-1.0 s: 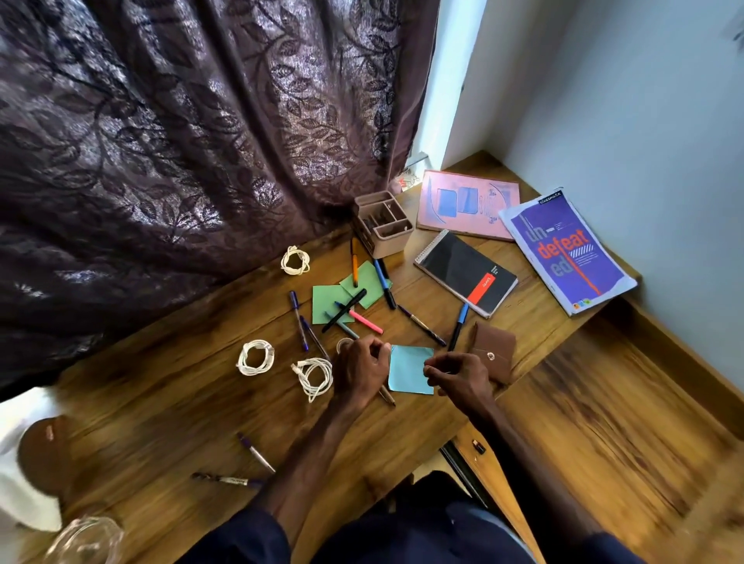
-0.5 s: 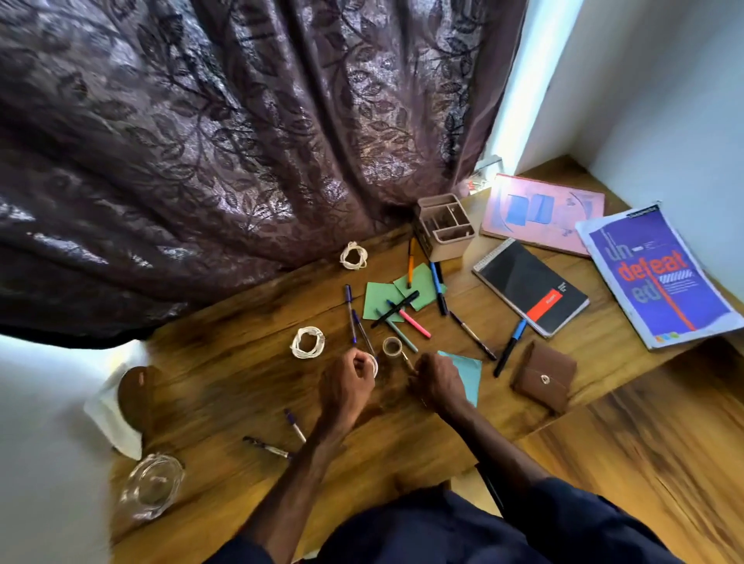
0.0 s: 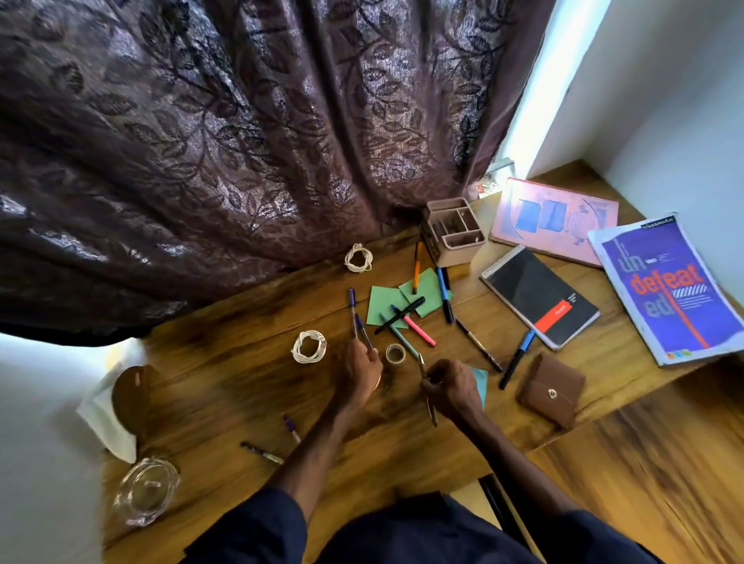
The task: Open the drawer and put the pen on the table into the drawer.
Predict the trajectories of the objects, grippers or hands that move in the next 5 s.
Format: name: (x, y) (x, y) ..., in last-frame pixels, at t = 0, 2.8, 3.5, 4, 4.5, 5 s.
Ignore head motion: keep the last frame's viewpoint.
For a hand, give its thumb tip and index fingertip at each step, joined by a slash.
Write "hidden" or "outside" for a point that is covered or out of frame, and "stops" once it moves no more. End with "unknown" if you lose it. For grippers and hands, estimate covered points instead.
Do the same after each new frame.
thin clear pen with purple end: (364, 335) hidden (561, 510) stops
thin brown pen with metallic tip: (427, 388) hidden (554, 494) stops

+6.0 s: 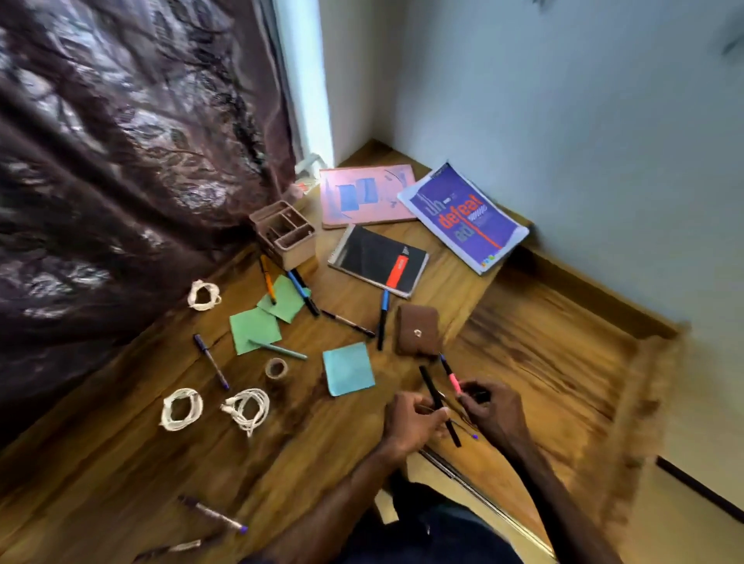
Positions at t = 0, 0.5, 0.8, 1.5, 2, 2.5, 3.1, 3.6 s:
black marker: (439, 405) (481, 447) (501, 459) (513, 464) (512, 463) hidden hidden hidden
pink marker: (455, 381) (499, 428) (514, 443) (517, 449) (516, 453) hidden hidden hidden
left hand: (449, 411)/(441, 410) (495, 455)/(481, 452) (515, 465)/(498, 455) (533, 466)/(518, 460) (527, 465)/(513, 461) (464, 392)/(460, 392) (281, 372)/(281, 373) (271, 351)/(264, 352)
right hand: (459, 398)/(455, 389) (507, 441)/(503, 438) (530, 451)/(521, 451) (527, 458)/(524, 453) (524, 462)/(521, 452) (454, 382)/(453, 375) (310, 355)/(309, 353) (306, 349)/(306, 352)

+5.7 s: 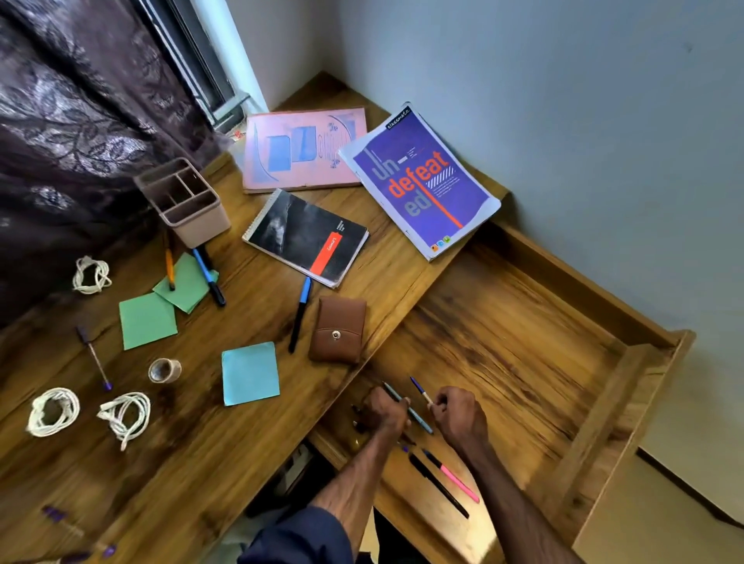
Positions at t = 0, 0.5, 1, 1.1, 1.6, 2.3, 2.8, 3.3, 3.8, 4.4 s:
black marker with blue cap: (299, 314) (299, 314) (299, 314) (299, 314) (299, 314) (297, 298) (277, 298) (289, 291) (369, 328) (463, 396)
blue marker with black cap: (208, 276) (208, 276) (208, 276) (208, 276) (208, 276) (208, 276) (204, 271) (209, 296) (322, 314) (423, 403)

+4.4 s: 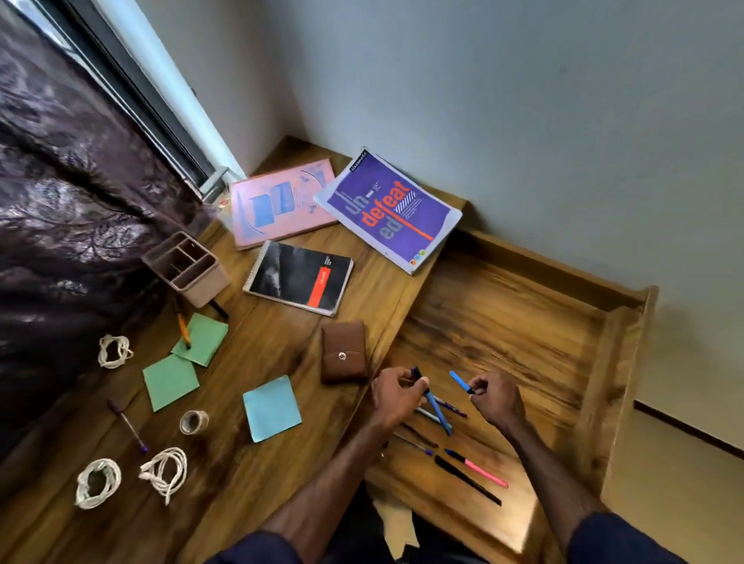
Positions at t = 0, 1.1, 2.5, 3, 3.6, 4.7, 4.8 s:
black marker with blue cap: (468, 388) (451, 390) stops
blue marker with black cap: (432, 401) (435, 366) (499, 457) hidden hidden hidden hidden
clear pen with purple cap: (128, 426) (128, 426) (128, 426) (128, 426) (128, 426) (113, 408) (122, 408)
left hand: (428, 378)/(421, 380) (428, 357)/(423, 359) (446, 426)/(444, 423) (420, 412)/(420, 407) (210, 414)/(216, 407) (122, 421)/(113, 414) (118, 419)/(111, 415)
right hand: (475, 399)/(469, 392) (440, 377)/(438, 369) (507, 463)/(501, 452) (449, 409)/(448, 396) (231, 418)/(232, 416) (167, 353)/(167, 358) (157, 340)/(164, 337)

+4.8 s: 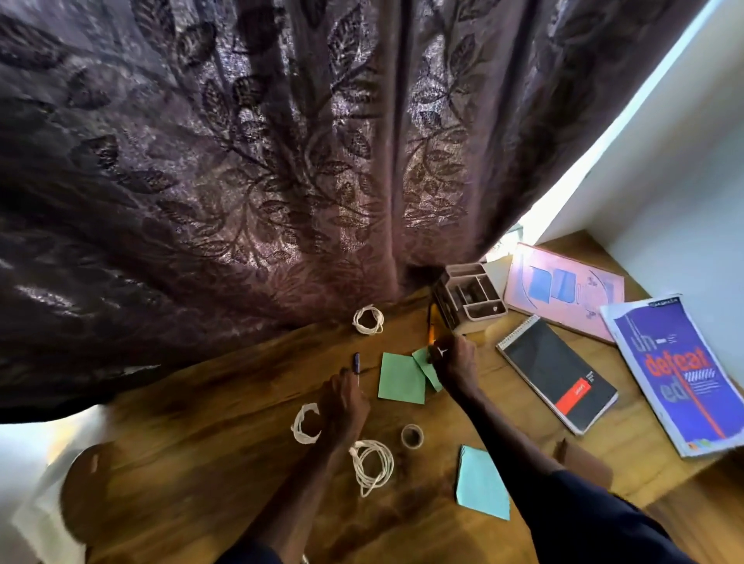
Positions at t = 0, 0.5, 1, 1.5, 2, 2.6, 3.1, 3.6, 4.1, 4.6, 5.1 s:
orange marker: (431, 333) (430, 338) (497, 440) outside outside outside outside stops
clear pen with purple cap: (357, 374) (376, 371) (481, 445) (632, 556) outside outside outside outside outside outside outside
left hand: (360, 387)/(353, 377) (376, 382)/(368, 380) (486, 457)/(481, 457) outside outside outside outside outside outside (517, 434)/(519, 431) (438, 395)/(436, 390)
right hand: (436, 349)/(438, 350) (443, 360)/(442, 351) (513, 486)/(514, 479) outside outside outside outside outside outside (555, 417)/(557, 414) (475, 357)/(483, 362)

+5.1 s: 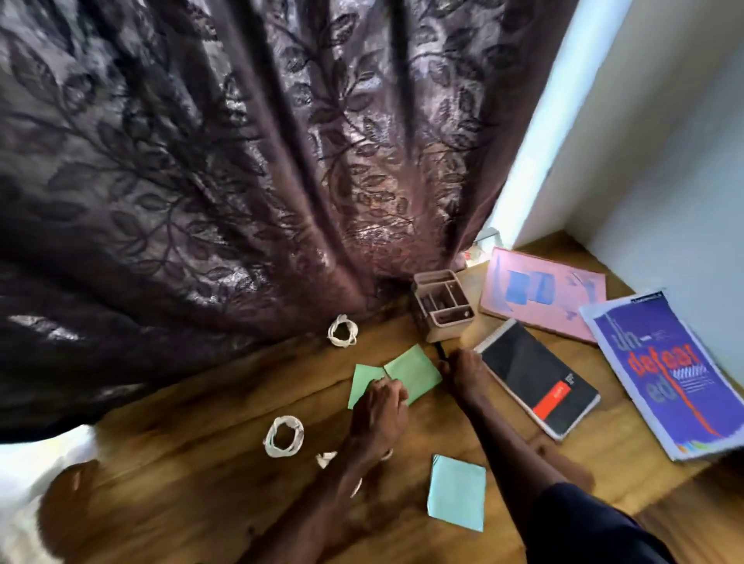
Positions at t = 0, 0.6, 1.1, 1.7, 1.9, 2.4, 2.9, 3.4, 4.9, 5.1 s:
black pen with clip: (442, 352) (444, 366) (367, 469) outside outside outside outside outside outside outside
blue ballpoint with cream label: outside outside outside outside outside (242, 556) (412, 526) outside outside outside
left hand: (404, 403)/(403, 398) (415, 421)/(420, 418) (370, 467)/(375, 486) outside outside outside outside/(419, 552) outside outside outside
right hand: (445, 364)/(454, 368) (464, 375)/(469, 400) (387, 528)/(380, 539) outside outside outside outside outside outside outside

